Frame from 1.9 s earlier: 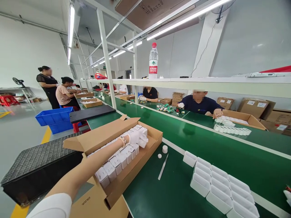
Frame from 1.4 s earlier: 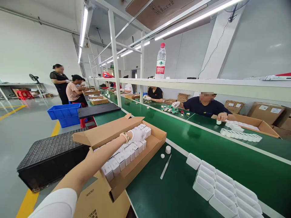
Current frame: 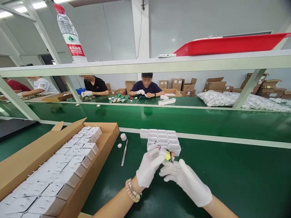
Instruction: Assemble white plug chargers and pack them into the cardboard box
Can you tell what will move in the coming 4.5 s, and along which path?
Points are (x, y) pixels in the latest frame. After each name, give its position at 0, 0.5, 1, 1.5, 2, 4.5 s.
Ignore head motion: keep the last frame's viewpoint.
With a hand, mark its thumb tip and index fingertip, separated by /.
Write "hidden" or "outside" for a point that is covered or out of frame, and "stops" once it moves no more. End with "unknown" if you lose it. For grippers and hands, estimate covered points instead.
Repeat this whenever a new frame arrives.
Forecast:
green circuit board with wired plug plate: (167, 156) (173, 158) (174, 156) (175, 157) (178, 154) (126, 157)
white plastic charger shell: (144, 133) (144, 133) (144, 133) (144, 133) (144, 133) (165, 184)
left hand: (167, 155)/(170, 154) (177, 171)/(174, 160) (178, 177)/(167, 175) (178, 183)/(162, 177) (169, 165)/(166, 150) (144, 167)/(143, 145)
right hand: (178, 158)/(163, 161) (175, 164)/(173, 154) (179, 157)/(174, 152) (180, 155)/(173, 156) (184, 153)/(178, 152) (168, 182)/(160, 186)

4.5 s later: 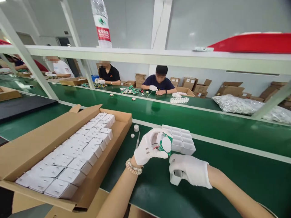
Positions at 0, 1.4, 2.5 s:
green circuit board with wired plug plate: (165, 144) (178, 151) (186, 161)
white plastic charger shell: (176, 177) (183, 162) (188, 165)
left hand: (170, 157)/(166, 137) (179, 164)/(177, 147) (191, 174)/(199, 157)
right hand: (182, 175)/(174, 178) (184, 165)/(176, 155) (179, 173)/(177, 153)

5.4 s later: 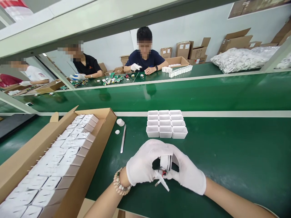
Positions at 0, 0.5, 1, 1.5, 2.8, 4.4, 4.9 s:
green circuit board with wired plug plate: hidden (166, 160) (168, 162) (170, 162) (167, 170) hidden hidden
white plastic charger shell: (170, 163) (167, 160) (169, 161) (171, 161) (171, 158) hidden hidden
right hand: (164, 172)/(161, 148) (163, 170)/(162, 147) (172, 164)/(160, 143) (167, 161)/(163, 142) (166, 165)/(164, 151) unknown

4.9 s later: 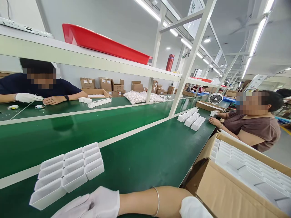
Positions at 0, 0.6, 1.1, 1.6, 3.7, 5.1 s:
right hand: outside outside (82, 203)/outside outside unknown

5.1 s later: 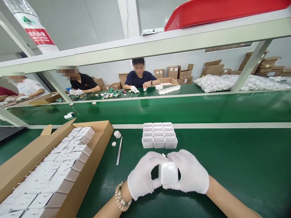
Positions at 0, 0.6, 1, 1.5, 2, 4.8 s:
left hand: (168, 183)/(170, 164) (165, 179)/(166, 154) (166, 178)/(171, 158) (167, 179)/(171, 153) (168, 178)/(171, 159) (165, 171)/(165, 149)
right hand: (164, 189)/(168, 165) (163, 182)/(160, 159) (166, 158)/(161, 157) (167, 157)/(165, 157) (167, 156)/(166, 155) (168, 186)/(167, 158)

